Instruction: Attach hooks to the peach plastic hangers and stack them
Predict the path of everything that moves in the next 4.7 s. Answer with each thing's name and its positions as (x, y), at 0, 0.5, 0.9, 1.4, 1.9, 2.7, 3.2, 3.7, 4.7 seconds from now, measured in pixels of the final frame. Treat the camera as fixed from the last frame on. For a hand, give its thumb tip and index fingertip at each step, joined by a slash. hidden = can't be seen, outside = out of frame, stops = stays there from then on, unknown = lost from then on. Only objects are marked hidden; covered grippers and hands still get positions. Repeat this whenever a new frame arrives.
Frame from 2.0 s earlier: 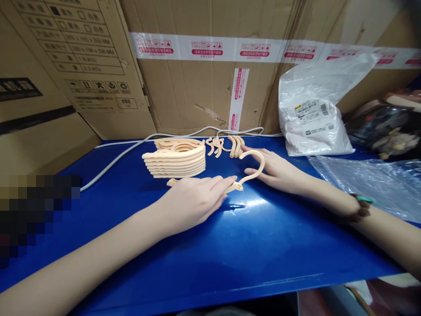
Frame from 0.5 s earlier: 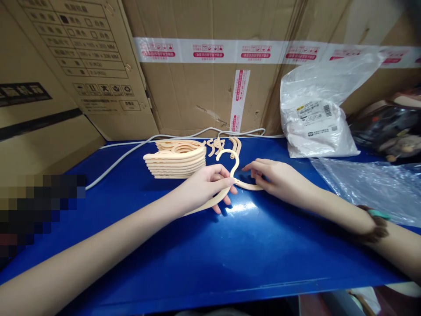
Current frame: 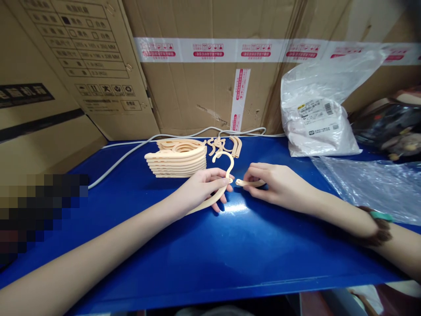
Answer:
peach hanger arm with hook: (219, 193) (220, 194) (220, 197) (220, 198) (219, 200) (219, 200) (220, 200) (227, 194) (226, 187)
peach curved hanger arm: (254, 183) (253, 188) (252, 188) (251, 190) (254, 194) (254, 196) (254, 195) (252, 186) (242, 176)
left hand: (234, 181)/(234, 183) (235, 180)/(237, 190) (237, 184)/(238, 191) (235, 188)/(238, 192) (234, 187)/(240, 193) (232, 186)/(235, 202) (233, 188)/(233, 205) (234, 204)/(224, 203) (229, 193)/(222, 192)
right hand: (247, 187)/(249, 187) (243, 194)/(245, 192) (244, 191)/(250, 193) (243, 195)/(246, 195) (242, 199)/(248, 199) (238, 200)/(249, 201) (237, 199)/(246, 200) (240, 202)/(251, 186) (243, 187)/(235, 175)

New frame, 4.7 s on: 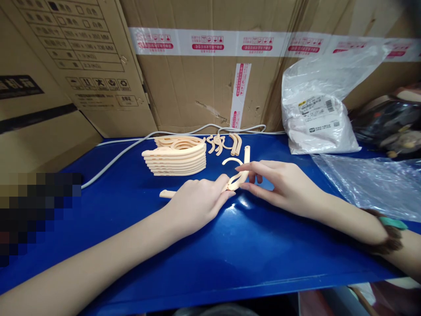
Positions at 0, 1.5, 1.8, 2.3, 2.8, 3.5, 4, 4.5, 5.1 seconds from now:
peach hanger arm with hook: (228, 185) (245, 190) (246, 189) (247, 190) (245, 191) stops
small peach hanger end hook: (220, 146) (220, 146) (220, 146) (220, 146) (220, 146) (219, 147) (216, 158) (219, 162) (219, 168)
left hand: (230, 191)/(222, 191) (232, 194)/(230, 193) (228, 194)/(229, 193) (228, 194)/(233, 191) (226, 196)/(231, 191) (220, 188)/(225, 182) (213, 176)/(220, 185) (218, 181)/(227, 175) (222, 186)/(224, 178)
right hand: (245, 186)/(236, 172) (259, 175)/(252, 177) (258, 174)/(253, 177) (257, 173)/(253, 175) (241, 176)/(239, 172) (222, 172)/(218, 166) (216, 201)/(216, 193) (242, 182)/(241, 184) (237, 194)/(240, 194)

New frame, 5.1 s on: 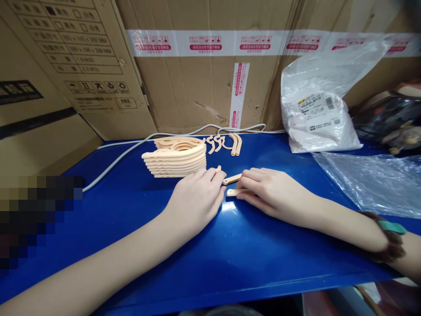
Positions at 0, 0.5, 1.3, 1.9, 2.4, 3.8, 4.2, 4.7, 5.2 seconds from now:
peach hanger arm with hook: (242, 192) (244, 185) (249, 182) (246, 184) (246, 183) (243, 184) (244, 188) (243, 189) (241, 194)
peach curved hanger arm: (239, 176) (251, 165) (258, 161) (258, 155) (258, 157) (251, 160) (246, 168) (245, 163) (238, 162)
small peach hanger end hook: (219, 169) (222, 172) (227, 178) (225, 176) (227, 179) (227, 185) (229, 188) (227, 195) (225, 203)
left hand: (222, 186)/(224, 178) (223, 190)/(223, 174) (226, 185)/(224, 176) (227, 180)/(221, 186) (226, 179)/(219, 193) (227, 189)/(214, 189) (225, 188)/(214, 193) (230, 195)/(216, 196) (232, 206)/(217, 203)
right hand: (238, 195)/(241, 194) (239, 187)/(242, 188) (242, 185)/(241, 180) (242, 190)/(238, 188) (243, 190)/(237, 183) (241, 191)/(240, 193) (243, 194)/(242, 200) (243, 196)/(241, 199) (242, 202)/(239, 200)

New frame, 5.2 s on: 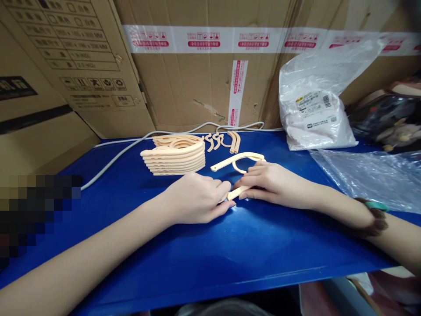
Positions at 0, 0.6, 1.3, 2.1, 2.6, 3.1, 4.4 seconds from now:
peach hanger arm with hook: (240, 190) (244, 193) (250, 199) (254, 206) (250, 193) (246, 196) (237, 201)
peach curved hanger arm: (237, 158) (229, 164) (234, 174) (243, 158) (249, 151) (250, 152) (244, 175)
small peach hanger end hook: (224, 198) (226, 206) (221, 191) (215, 174) (232, 175) (235, 174) hidden
left hand: (231, 202)/(216, 199) (228, 210)/(219, 211) (230, 214)/(220, 214) (228, 212)/(228, 217) (212, 187)/(234, 192) (237, 204)/(237, 195) (222, 185)/(213, 192)
right hand: (241, 197)/(237, 196) (243, 205)/(247, 193) (244, 179)/(239, 180) (249, 167)/(244, 167) (254, 160)/(251, 162) (251, 164)/(247, 161) (243, 185)/(242, 186)

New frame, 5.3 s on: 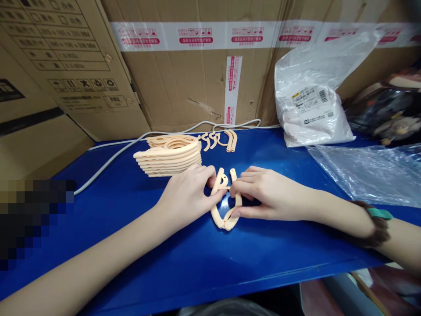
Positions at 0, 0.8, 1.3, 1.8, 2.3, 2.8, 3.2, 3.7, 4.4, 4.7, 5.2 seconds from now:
peach hanger arm with hook: (214, 209) (211, 206) (216, 197) (220, 195) (221, 194) (221, 193) (219, 190) (214, 191) hidden hidden hidden
peach curved hanger arm: (237, 200) (232, 206) (231, 203) (231, 204) (231, 205) (231, 203) (228, 199) (227, 206) (229, 206) (228, 199) (226, 186)
small peach hanger end hook: hidden hidden hidden (197, 134) (195, 133) (248, 160) (251, 163) (245, 174) (239, 169) (241, 167) (242, 172)
left hand: (222, 188)/(211, 189) (215, 187)/(213, 189) (216, 189)/(214, 193) (217, 188)/(214, 193) (218, 187)/(215, 193) (217, 190)/(218, 187) (212, 187)/(215, 185) (201, 186)/(204, 192) (240, 212)/(233, 192) (234, 203)/(230, 198) (229, 190)/(226, 187)
right hand: (232, 218)/(240, 205) (233, 213)/(237, 210) (221, 155)/(216, 154) (195, 139)/(197, 137) (195, 136)/(197, 134) (236, 157)/(239, 160) (245, 163)/(250, 168) (241, 176)/(242, 184) (240, 170)/(240, 178) (241, 170)/(242, 176) (243, 175)/(252, 184)

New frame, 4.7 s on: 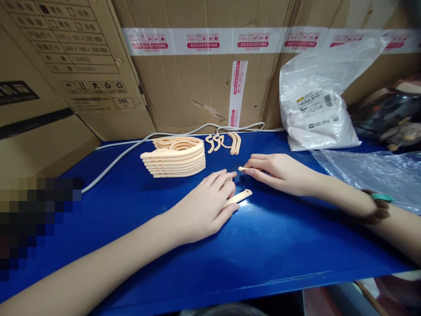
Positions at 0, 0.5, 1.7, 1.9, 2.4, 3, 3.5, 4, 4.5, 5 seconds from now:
peach curved hanger arm: (232, 201) (230, 189) (229, 183) (230, 183) (229, 189) (231, 189) (231, 191) (232, 193) (234, 193) (236, 195)
small peach hanger end hook: hidden hidden hidden hidden (222, 176) (224, 179) (226, 179) (227, 180) (229, 180) (230, 181)
small peach hanger end hook: (246, 169) (247, 174) (248, 168) (248, 172) (248, 181) (250, 183) (252, 185) (256, 187) (257, 188) (260, 190)
left hand: (238, 205)/(234, 201) (233, 193)/(231, 189) (233, 188)/(231, 191) (234, 187)/(232, 189) (235, 192)/(231, 194) (235, 192)/(234, 193) (235, 193)/(235, 195) (237, 197)/(235, 198) (238, 198)/(240, 197) (240, 200)/(238, 203)
right hand: (246, 172)/(246, 179) (248, 177)/(257, 187) (249, 169)/(260, 182) (247, 174)/(257, 186) (242, 189)/(239, 193) (244, 188)/(241, 187) (246, 191)/(239, 185) (246, 194)/(241, 188) (248, 192)/(243, 187) (250, 196)/(252, 197)

